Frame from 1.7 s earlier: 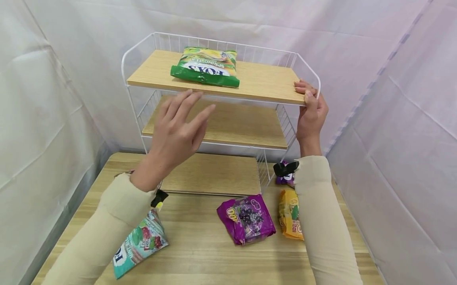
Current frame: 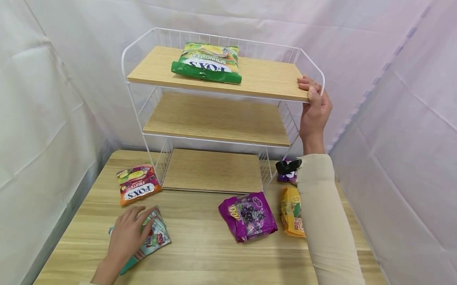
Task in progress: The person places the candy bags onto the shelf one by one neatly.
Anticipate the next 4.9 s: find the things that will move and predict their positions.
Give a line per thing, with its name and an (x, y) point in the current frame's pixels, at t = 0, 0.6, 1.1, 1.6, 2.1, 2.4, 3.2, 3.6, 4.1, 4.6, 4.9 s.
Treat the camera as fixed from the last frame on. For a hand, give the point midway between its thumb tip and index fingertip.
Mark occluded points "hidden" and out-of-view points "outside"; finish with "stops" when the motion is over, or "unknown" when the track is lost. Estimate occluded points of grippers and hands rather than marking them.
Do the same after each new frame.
teal Fox's candy bag: (140, 240) (140, 238) (140, 238) (140, 238) (144, 238) (149, 237) (156, 236) (166, 235) (173, 234) (179, 233) (183, 232)
left hand: (151, 218) (152, 223) (152, 227) (152, 229) (156, 228) (161, 227) (168, 226) (178, 225) (184, 224) (189, 220) (191, 219)

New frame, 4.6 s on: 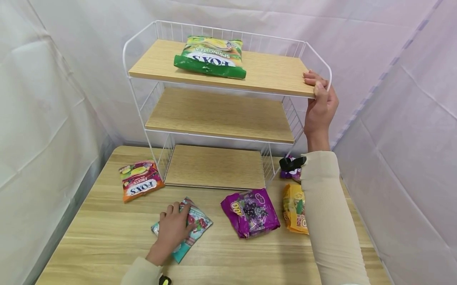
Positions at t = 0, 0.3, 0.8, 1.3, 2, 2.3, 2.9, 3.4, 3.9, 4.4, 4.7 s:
teal Fox's candy bag: (182, 230) (186, 229) (191, 227) (191, 227) (192, 227) (193, 227) (195, 226) stops
left hand: (192, 216) (194, 215) (196, 214) (198, 217) (200, 227) (201, 227) (204, 224) (201, 223) (186, 222) stops

